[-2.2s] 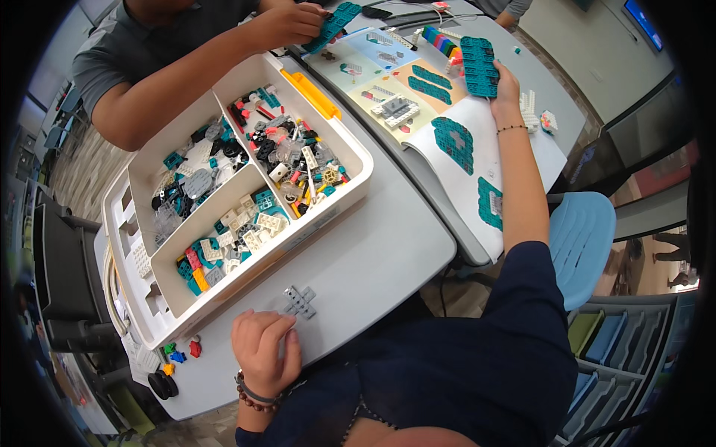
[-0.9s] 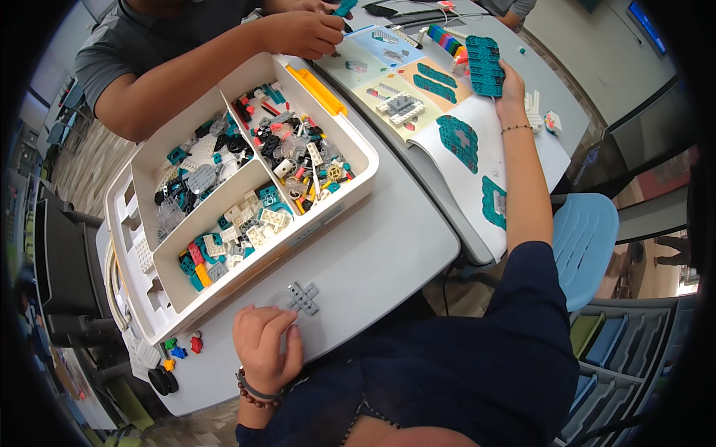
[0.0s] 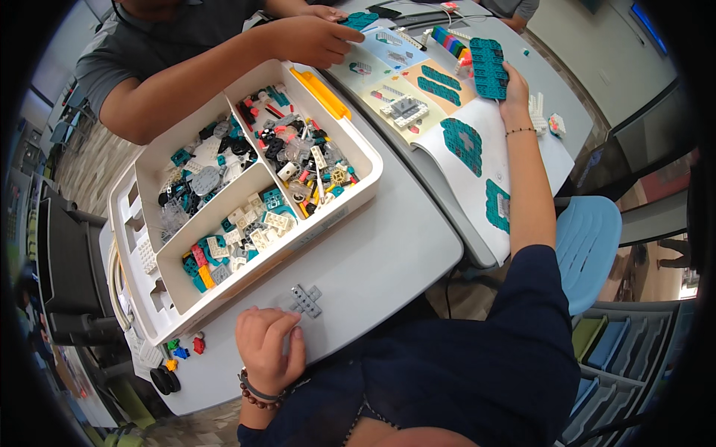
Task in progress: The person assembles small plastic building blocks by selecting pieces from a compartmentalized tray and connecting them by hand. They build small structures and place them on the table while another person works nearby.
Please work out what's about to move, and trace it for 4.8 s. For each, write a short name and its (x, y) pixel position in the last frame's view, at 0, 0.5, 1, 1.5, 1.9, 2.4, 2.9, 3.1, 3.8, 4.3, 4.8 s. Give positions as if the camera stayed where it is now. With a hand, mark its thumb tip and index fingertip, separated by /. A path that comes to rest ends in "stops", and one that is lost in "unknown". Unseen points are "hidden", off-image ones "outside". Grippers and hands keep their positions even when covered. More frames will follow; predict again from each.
teal rounded building plate with black connectors: (489, 68) (490, 69) (487, 68) (489, 67) (491, 59) (488, 67) (502, 57) (501, 64) (487, 57) (518, 71) (484, 82)
left hand: (295, 329)/(295, 320) (294, 330)/(296, 321) (296, 331)/(297, 321) (297, 331)/(298, 319) (401, 153)/(411, 107) (420, 110)/(425, 99) (422, 108)/(421, 101) (423, 106)/(422, 103) (430, 110)/(425, 102) (433, 115)/(424, 104) (432, 115)/(424, 106)
right hand: (503, 62)/(498, 63) (504, 64)/(497, 62) (502, 63)/(496, 61) (505, 60)/(500, 59) (505, 55)/(498, 54) (504, 58)/(497, 57) (505, 64)/(507, 64) (501, 74)/(505, 71) (501, 66)/(497, 67) (527, 87)/(527, 84) (497, 96)/(501, 86)

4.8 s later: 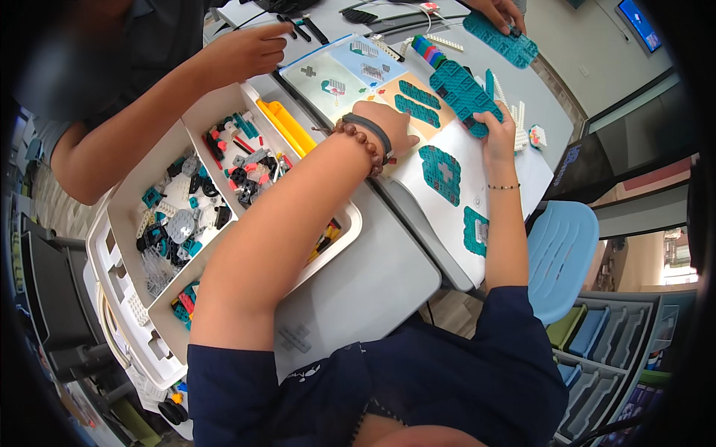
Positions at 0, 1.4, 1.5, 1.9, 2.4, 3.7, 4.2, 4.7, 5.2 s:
teal rounded building plate with black connectors: (465, 98) (456, 99) (451, 96) (455, 99) (460, 98) (463, 98) (470, 95) (473, 93) (451, 72)
left hand: (410, 138)/(401, 124) (411, 139)/(399, 118) (413, 139)/(400, 118) (431, 130)/(418, 97) (432, 147)/(416, 115) (431, 144)/(405, 132) (144, 109)/(132, 84) (264, 88)/(265, 45) (406, 152)/(400, 117)
right hand: (479, 113)/(483, 103) (473, 105)/(470, 96) (468, 104)/(467, 96) (471, 108)/(469, 99) (478, 110)/(475, 99) (477, 107)/(478, 90) (483, 104)/(482, 97) (488, 103)/(488, 98) (469, 84)/(474, 73)

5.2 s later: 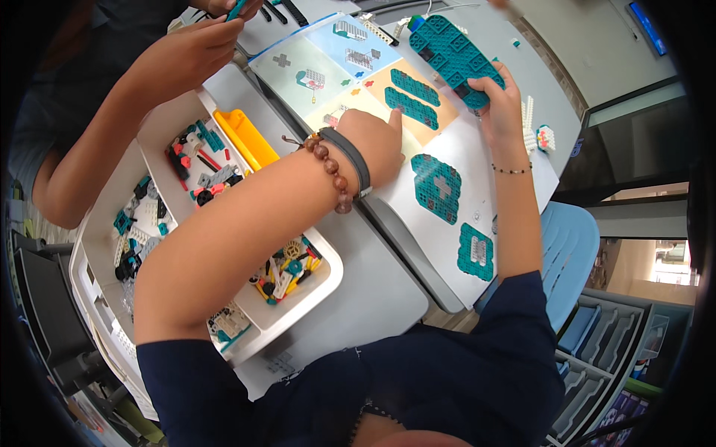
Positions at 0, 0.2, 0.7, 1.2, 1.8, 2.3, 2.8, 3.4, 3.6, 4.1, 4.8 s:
teal rounded building plate with black connectors: (455, 61) (457, 73) (453, 73) (453, 73) (451, 73) (452, 78) (452, 78) (473, 73) (472, 74) (465, 81) (455, 78)
left hand: (397, 158)/(391, 114) (396, 157)/(386, 113) (396, 153)/(389, 112) (397, 154)/(405, 122) (401, 155)/(426, 123) (403, 132)/(412, 76) (412, 146)/(446, 102) (402, 159)/(412, 119) (396, 154)/(397, 118) (393, 155)/(400, 117) (387, 158)/(393, 122)
right hand: (476, 78)/(483, 65) (477, 86)/(482, 73) (477, 85)/(480, 76) (476, 85)/(477, 76) (474, 84)/(474, 76) (481, 87)/(479, 81) (481, 87)/(480, 81) (498, 85)/(499, 79) (500, 83)/(498, 78) (494, 89)/(492, 77) (484, 81)/(480, 76)

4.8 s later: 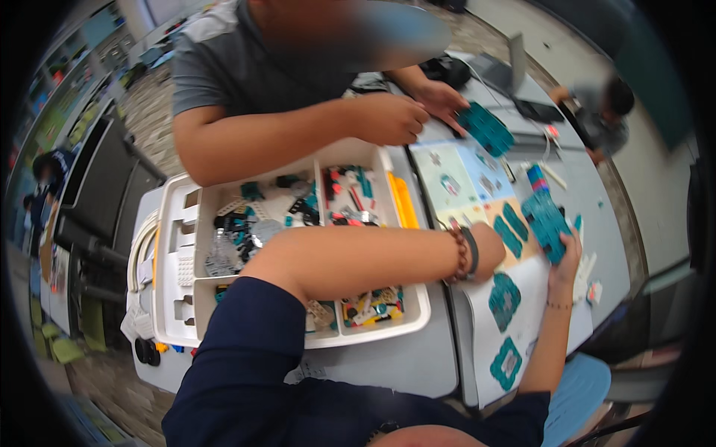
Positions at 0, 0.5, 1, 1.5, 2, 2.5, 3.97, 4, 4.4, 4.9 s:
teal rounded building plate with black connectors: (546, 226) (548, 227) (549, 225) (578, 214) (495, 138) (471, 129) (531, 222) (533, 219) (529, 214) (513, 210)
teal rounded building plate: (486, 129) (486, 129) (486, 129) (486, 129) (486, 129) (486, 129) (488, 183) (492, 183) (479, 187) (484, 184)
left hand: (478, 267)/(491, 243) (482, 265)/(494, 241) (483, 263)/(491, 237) (458, 210)/(452, 194) (287, 325)/(304, 301) (255, 335)/(267, 315) (491, 175)/(483, 178) (495, 178)/(485, 180) (479, 169)/(467, 182) (472, 193)/(480, 169)
right hand: (565, 234)/(563, 229) (564, 237)/(562, 231) (563, 232)/(563, 224) (595, 203)/(593, 198) (486, 109)/(481, 111) (467, 110)/(462, 113) (528, 193)/(530, 195) (526, 192)/(531, 193) (521, 193)/(531, 179) (503, 204)/(513, 188)

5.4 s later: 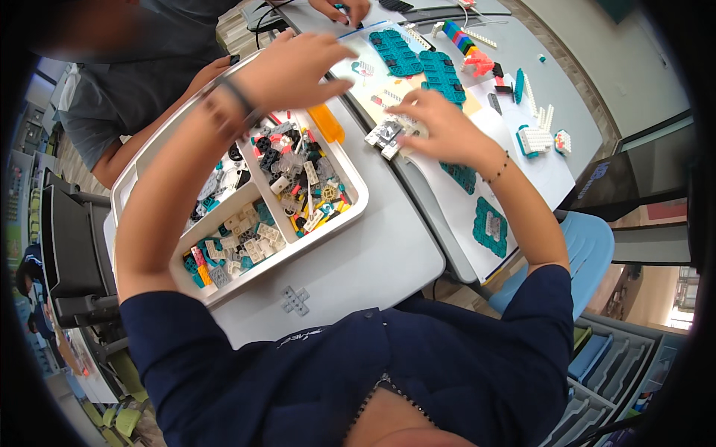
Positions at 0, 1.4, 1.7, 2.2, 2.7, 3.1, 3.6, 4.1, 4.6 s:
white and gray block assembly: (388, 135) (522, 120) (524, 123) (519, 126) stops
long white building beam: (529, 93) (529, 93) (529, 93) (529, 93) (529, 93) (529, 93) (529, 93) (527, 87) (565, 91)
left hand: (341, 84)/(351, 58) (238, 343)/(235, 326) (236, 342)/(232, 327) (244, 339)/(245, 323) (263, 315)/(272, 297) (262, 311)/(270, 294) (262, 305)/(269, 291) (260, 302)/(265, 286) (265, 300)/(268, 285)
right hand: (410, 134)/(402, 111) (514, 124)/(530, 120) (517, 124)/(531, 119) (433, 134)/(432, 115) (405, 154)/(412, 127) (400, 156)/(409, 127) (446, 127)/(446, 106) (536, 99)/(542, 98) (564, 105)/(566, 108)

